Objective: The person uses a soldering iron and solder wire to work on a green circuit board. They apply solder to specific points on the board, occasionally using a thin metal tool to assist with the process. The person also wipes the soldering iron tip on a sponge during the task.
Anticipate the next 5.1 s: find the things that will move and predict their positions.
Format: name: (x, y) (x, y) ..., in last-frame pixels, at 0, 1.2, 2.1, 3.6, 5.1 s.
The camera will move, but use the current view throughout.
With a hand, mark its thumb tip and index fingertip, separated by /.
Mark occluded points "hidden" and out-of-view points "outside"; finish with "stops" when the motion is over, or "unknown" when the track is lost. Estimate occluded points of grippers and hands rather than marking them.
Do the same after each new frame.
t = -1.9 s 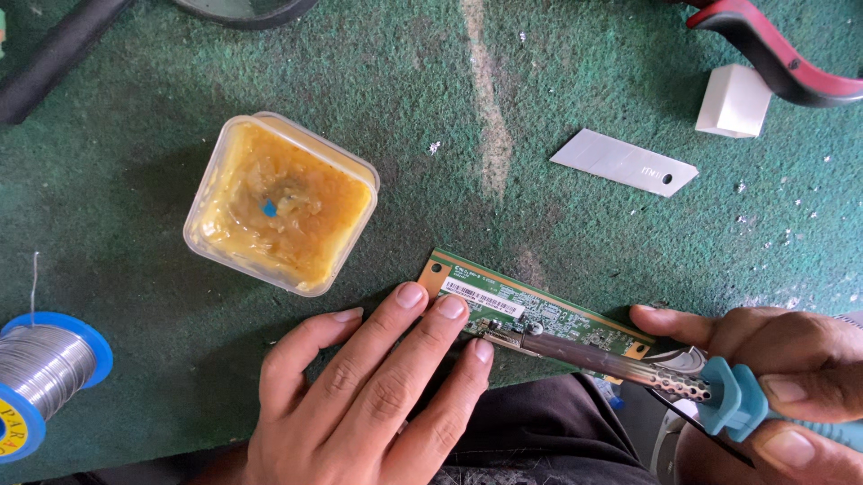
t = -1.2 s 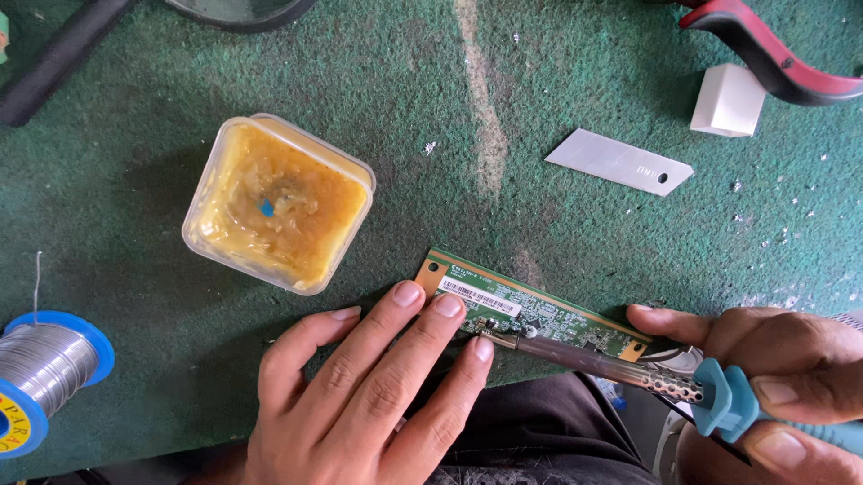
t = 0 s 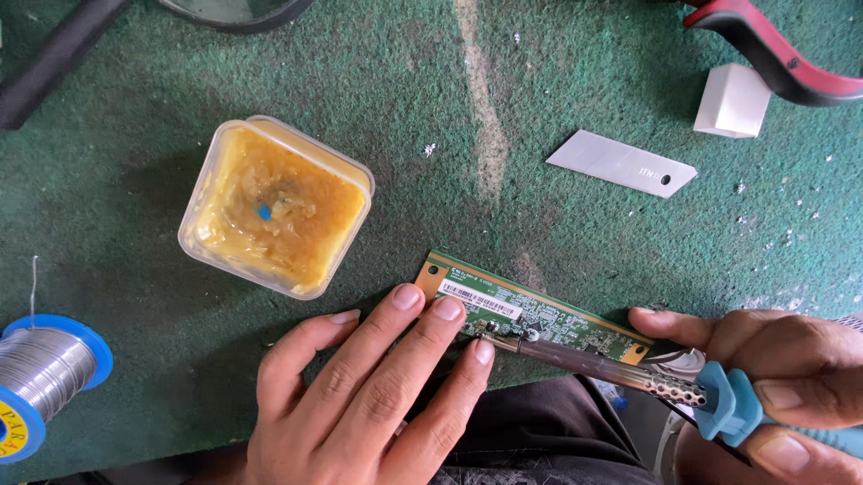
right hand: (780, 430)/(768, 400) (774, 433)/(758, 413) (772, 423)/(751, 427) (789, 436)/(749, 412) (795, 434)/(748, 421)

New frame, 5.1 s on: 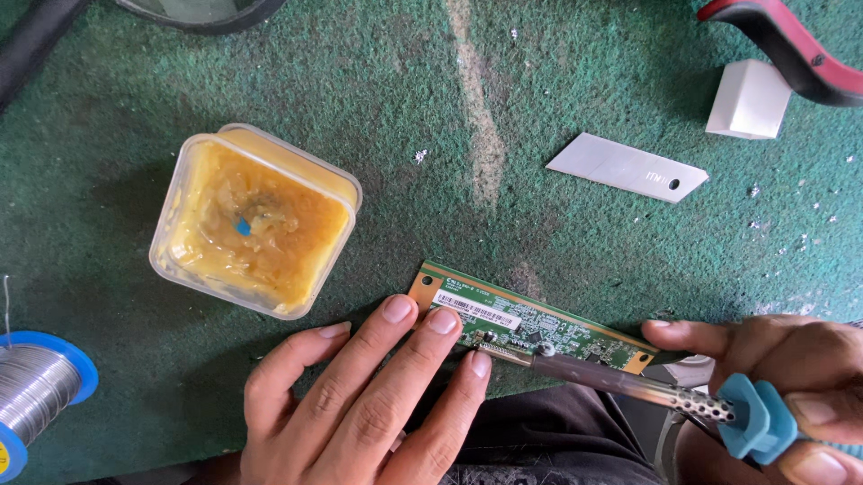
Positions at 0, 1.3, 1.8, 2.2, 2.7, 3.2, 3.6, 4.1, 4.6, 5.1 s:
soldering iron with light blue handle: (736, 414) (721, 415) (725, 413) (724, 413) (725, 413) (777, 413) (729, 361) outside hidden hidden
narrow green circuit board with barcode label: (529, 325) (528, 328) (530, 327) (529, 326) (530, 326) (529, 330) (563, 331) (572, 361) hidden hidden
left hand: (471, 366)/(488, 357) (473, 366)/(494, 354) (475, 368)/(493, 355) (475, 368)/(493, 354) (479, 367)/(493, 354) (477, 377)/(491, 365) (481, 378)/(538, 316) outside unknown
right hand: (807, 450)/(757, 432) (770, 448)/(730, 453) (787, 445)/(740, 442) (794, 449)/(740, 432) (800, 449)/(743, 435) (804, 447)/(784, 416) (623, 408)/(688, 416) (695, 439)/outside unknown

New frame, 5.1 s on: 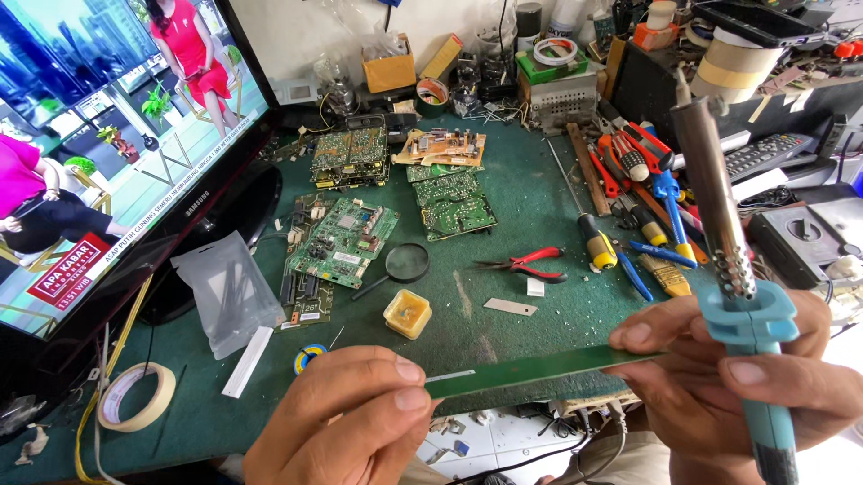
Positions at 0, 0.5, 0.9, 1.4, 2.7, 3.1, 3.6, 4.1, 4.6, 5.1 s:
soldering iron with light blue handle: (744, 304) (759, 319) (734, 294) (692, 250) (647, 380) (572, 401) (528, 376) (554, 347) (504, 391) (516, 374)
narrow green circuit board with barcode label: (526, 370) (523, 379) (507, 369) (510, 353) (484, 402) (472, 396) (468, 379) stops
blue and yellow solder wire spool: (311, 358) (311, 358) (311, 358) (311, 358) (311, 358) (311, 358) (316, 366) (346, 404) (434, 427) (412, 408)
left hand: (432, 397)/(414, 394) (417, 406)/(401, 402) (435, 379)/(390, 369) (446, 362)/(408, 330) (449, 413)/(441, 385) (416, 380)/(412, 365) (330, 373)/(290, 345) (383, 399)/(349, 373) (465, 419)/(442, 394) (438, 388)/(426, 379)
right hand: (618, 359)/(743, 357) (650, 382)/(663, 363) (624, 360)/(652, 346) (605, 348)/(719, 303) (664, 436)/(657, 402) (547, 467)/(565, 425) (509, 417)/(519, 392) (545, 410)/(556, 373) (501, 433)/(494, 398) (496, 419)/(504, 386)

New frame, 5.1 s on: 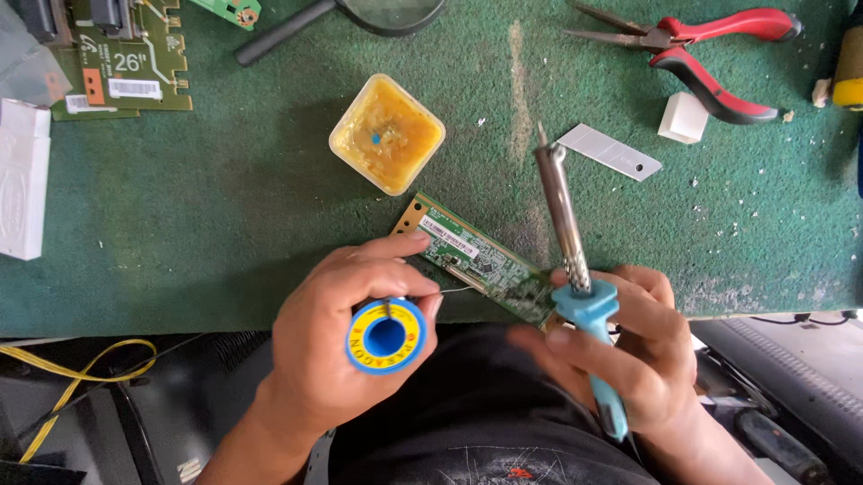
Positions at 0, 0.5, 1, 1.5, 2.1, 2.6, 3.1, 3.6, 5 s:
soldering iron with light blue handle: (583, 298) (733, 342) (658, 352) (648, 353) (642, 356) (642, 353) (642, 351) (641, 355) (709, 386)
blue and yellow solder wire spool: (388, 334) (423, 344) (425, 342) (440, 341) (449, 334) (446, 341) (448, 337) (449, 334) (439, 340)
left hand: (439, 306)/(421, 301) (438, 326)/(451, 299) (425, 305)/(442, 299) (445, 290)/(449, 300) (445, 289)/(450, 300) (443, 289)/(448, 308) (444, 287)/(448, 301) (446, 286)/(449, 298) (445, 295)/(444, 297)
right hand: (521, 343)/(565, 340) (714, 402)/(729, 384) (705, 385)/(698, 367) (695, 380)/(690, 367) (691, 384)/(686, 373) (694, 378)/(689, 365) (694, 378)/(686, 361) (690, 380)/(688, 370) (770, 417)/(718, 420)

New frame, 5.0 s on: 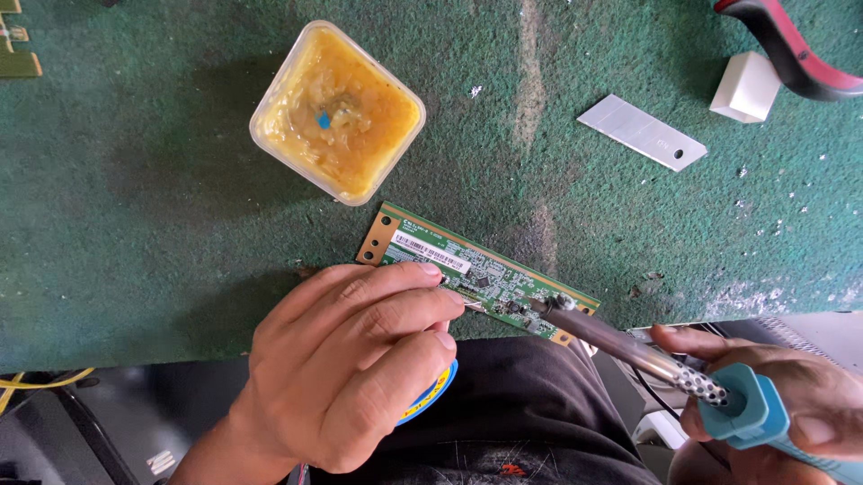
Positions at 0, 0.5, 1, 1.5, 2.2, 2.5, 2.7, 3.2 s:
soldering iron with light blue handle: (732, 401) (716, 398) (691, 410) (665, 405) (657, 402) (664, 401) (666, 401) outside
narrow green circuit board with barcode label: (479, 275) (470, 281) (465, 278) (466, 277) (468, 274) (469, 275) (468, 275) (518, 344)
blue and yellow solder wire spool: (429, 391) (426, 394) (434, 390) (438, 387) (443, 382) (440, 387) (440, 387) (292, 424)
left hand: (436, 340)/(435, 347) (427, 354)/(438, 346) (403, 341)/(437, 348) (411, 350)/(439, 348) (422, 351)/(439, 350) (422, 344)/(438, 349) (425, 341)/(437, 349) (383, 348)/(310, 365)
right hand: (806, 448)/(738, 437) (747, 438)/(747, 421) (723, 475)/(742, 449) (708, 469)/(714, 437) (698, 466)/(708, 432) (712, 465)/(717, 434) (717, 461)/(720, 435) outside

